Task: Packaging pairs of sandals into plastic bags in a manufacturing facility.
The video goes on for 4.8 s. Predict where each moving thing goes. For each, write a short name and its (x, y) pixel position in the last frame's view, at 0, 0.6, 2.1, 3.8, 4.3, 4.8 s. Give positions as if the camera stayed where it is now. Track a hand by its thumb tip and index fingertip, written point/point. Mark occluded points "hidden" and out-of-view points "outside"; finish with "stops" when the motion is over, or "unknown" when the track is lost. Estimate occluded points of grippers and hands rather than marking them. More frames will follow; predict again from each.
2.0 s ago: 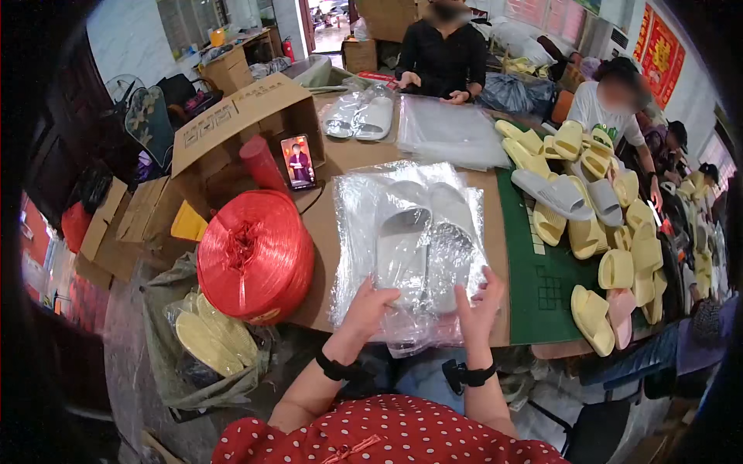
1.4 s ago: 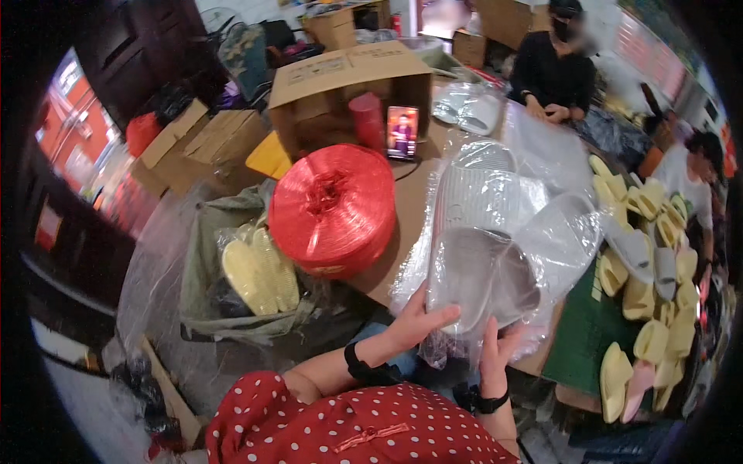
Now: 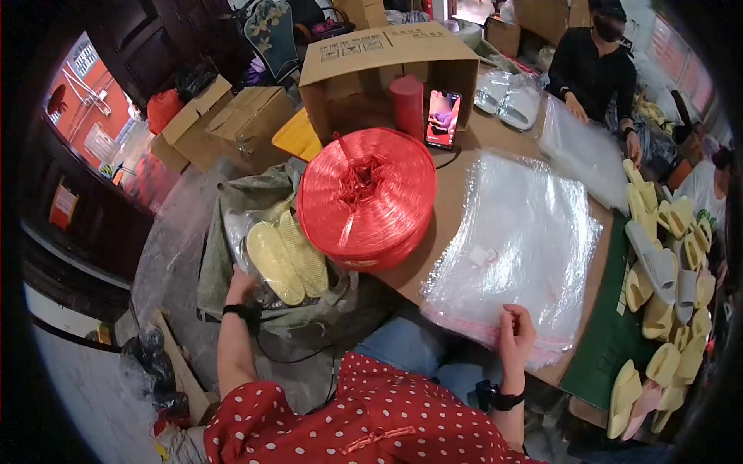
bagged pair of grey sandals: (240, 241) (243, 255) (256, 266) stops
bagged pair of yellow sandals: (286, 258) (286, 258) (295, 265) (315, 266) stops
left hand: (260, 270)/(241, 262) (275, 308)/(253, 292) (318, 228)/(307, 208) (492, 334)/(508, 310) (493, 306)/(502, 284) (493, 306)/(501, 285)
right hand: (505, 314)/(506, 308) (445, 329)/(452, 315) (344, 301)/(343, 284) unknown

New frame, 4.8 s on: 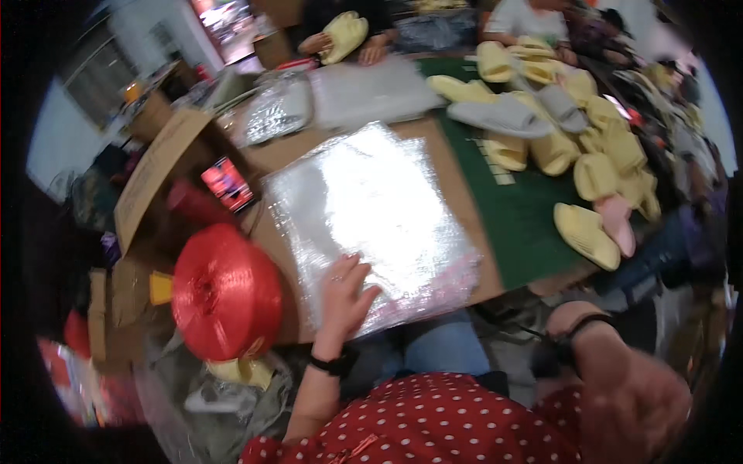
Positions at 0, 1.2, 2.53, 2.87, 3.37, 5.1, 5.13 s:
pair of yellow sandals: (591, 212) (505, 197) (389, 253) (445, 221) (535, 250) (428, 301) (430, 297)
clear plastic bag: hidden hidden (323, 239) (323, 239) (323, 239) (344, 230) (344, 230)
left hand: (377, 288)/(368, 268) (376, 291)/(366, 271) (386, 296)/(375, 266) (391, 301)/(372, 263) (373, 289)/(372, 272) (354, 258)/(370, 249) (355, 259)/(372, 250)
right hand: (544, 455)/(563, 428) (486, 207)/(498, 183) (387, 254)/(397, 247) (450, 218)/(459, 222) (535, 260)/(533, 246) (444, 325)/(442, 304) (444, 324)/(441, 303)

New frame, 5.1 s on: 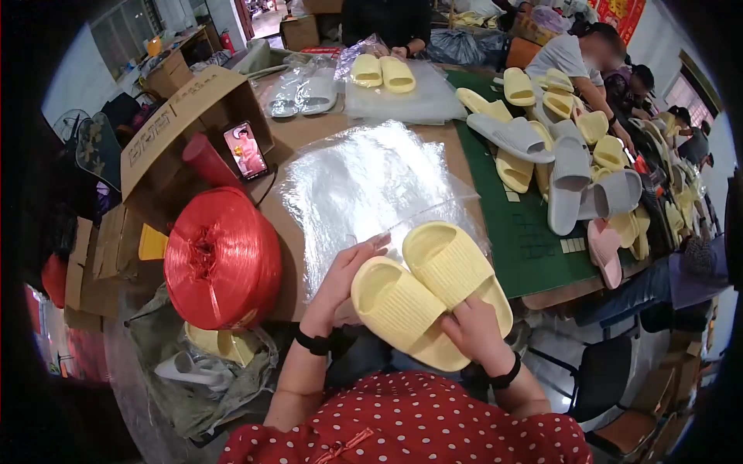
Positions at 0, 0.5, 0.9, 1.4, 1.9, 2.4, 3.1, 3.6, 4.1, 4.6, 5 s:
pair of yellow sandals: (432, 295) (448, 291) (401, 225) (389, 212) (386, 213) (385, 217) (393, 227) (401, 220) (380, 233) (129, 347) (213, 342)
clear plastic bag: (377, 209) (384, 212) (400, 223) (389, 225) (386, 224) (385, 229) (389, 233) (400, 231) (379, 236) (133, 352) (217, 346)
left hand: (369, 244)/(385, 240) (404, 279)/(416, 257) (424, 317)/(445, 294) (349, 273)/(328, 242) (357, 271)/(314, 237) (350, 264)/(336, 242) (355, 270)/(338, 239) (369, 278)/(352, 245) (368, 296)/(362, 272) (156, 358)/(149, 361) (236, 351)/(230, 347)
right hand: (443, 321)/(444, 301) (437, 300)/(443, 289) (410, 241)/(410, 233) (411, 296)/(408, 267) (435, 246)/(445, 223) (425, 260)/(439, 232) (418, 263)/(426, 245) (438, 270)/(437, 241) (409, 286)/(422, 250) (374, 314)/(367, 290) (390, 298)/(386, 285)

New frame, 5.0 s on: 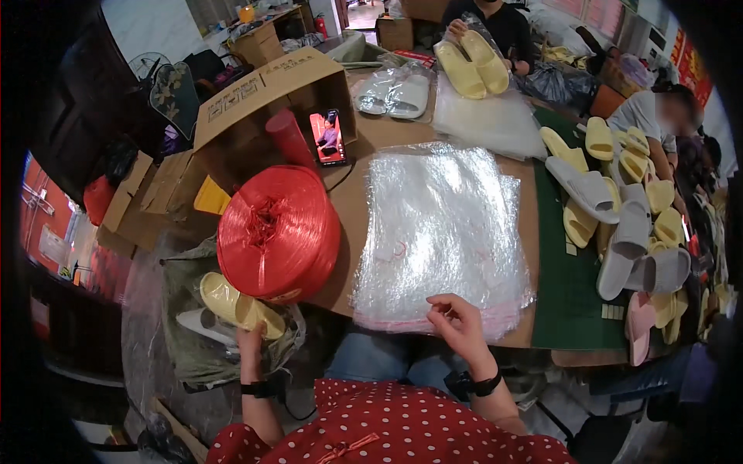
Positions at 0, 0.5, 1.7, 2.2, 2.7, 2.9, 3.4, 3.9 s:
pair of grey sandals: (593, 190) (593, 190) (616, 155) (497, 239) (484, 265) (482, 273) (480, 278) (500, 263)
right hand: (429, 315)/(430, 302) (460, 304)/(461, 295) (632, 204)/(634, 196) (590, 188)/(583, 174) (538, 193)/(529, 190) (530, 214)/(522, 213) (489, 291)/(512, 275) (501, 262)/(515, 261)

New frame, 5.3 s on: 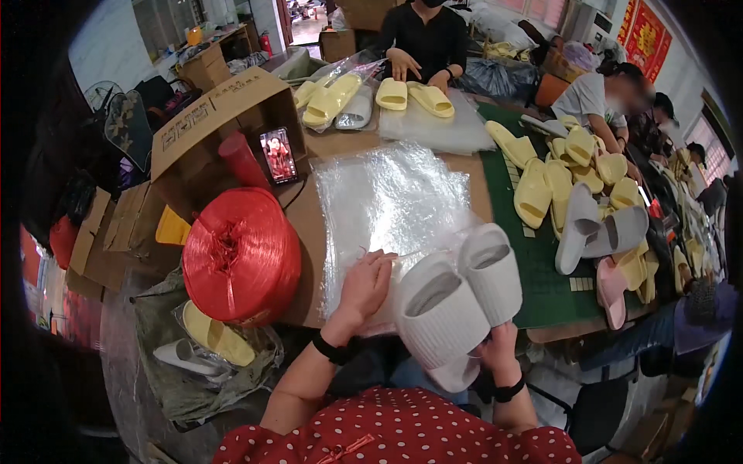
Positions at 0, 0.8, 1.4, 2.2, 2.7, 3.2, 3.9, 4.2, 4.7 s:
pair of grey sandals: (459, 302) (497, 301) (437, 314) (432, 308) (396, 225) (390, 236) (395, 239) (399, 238) (404, 232)
left hand: (388, 262)/(392, 257) (387, 259)/(385, 260) (397, 269)/(406, 260) (433, 320)/(454, 300) (411, 340)/(439, 326) (381, 274)/(355, 245) (373, 278)/(337, 250) (372, 277)/(346, 249) (389, 275)/(360, 241)
right hand: (468, 332)/(481, 302) (501, 322)/(518, 298) (452, 338)/(461, 318) (439, 320)/(446, 307) (394, 228)/(404, 222) (447, 367)/(436, 349) (426, 277)/(442, 256) (429, 276)/(445, 256) (432, 279)/(451, 256)

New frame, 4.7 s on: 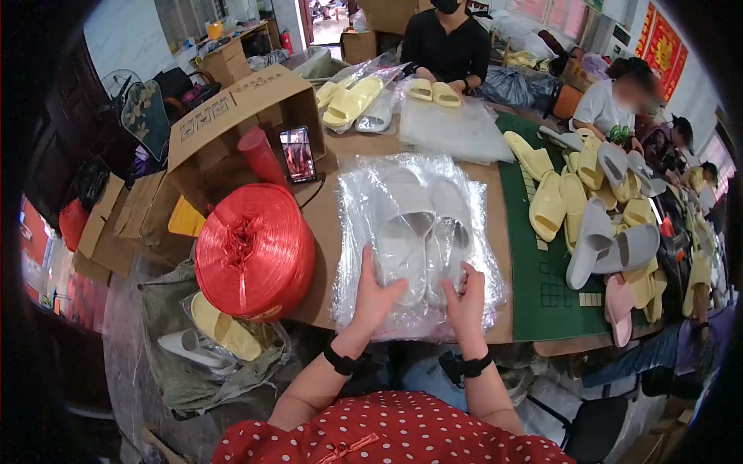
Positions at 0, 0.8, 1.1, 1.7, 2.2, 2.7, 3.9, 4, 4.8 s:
pair of grey sandals: (421, 238) (446, 239) (196, 215) (194, 325) (192, 310) stops
clear plastic bag: (419, 245) (443, 247) (198, 224) (199, 328) (195, 312) stops
pair of yellow sandals: hidden hidden hidden hidden hidden (633, 227) (634, 199) (635, 190) (407, 226)
left hand: (404, 280)/(377, 244) (422, 314)/(413, 281) (232, 336)/(235, 318) (212, 346)/(203, 338) (196, 317)/(202, 316) (265, 333)/(237, 312) (407, 306)/(401, 282) stops
right hand: (445, 286)/(466, 264) (453, 300)/(466, 283) (439, 309)/(440, 287) (432, 295)/(433, 290) (440, 297)/(443, 293) (493, 281)/(496, 279) (601, 228)/(617, 217) (604, 226)/(621, 214) (431, 293)/(434, 257)

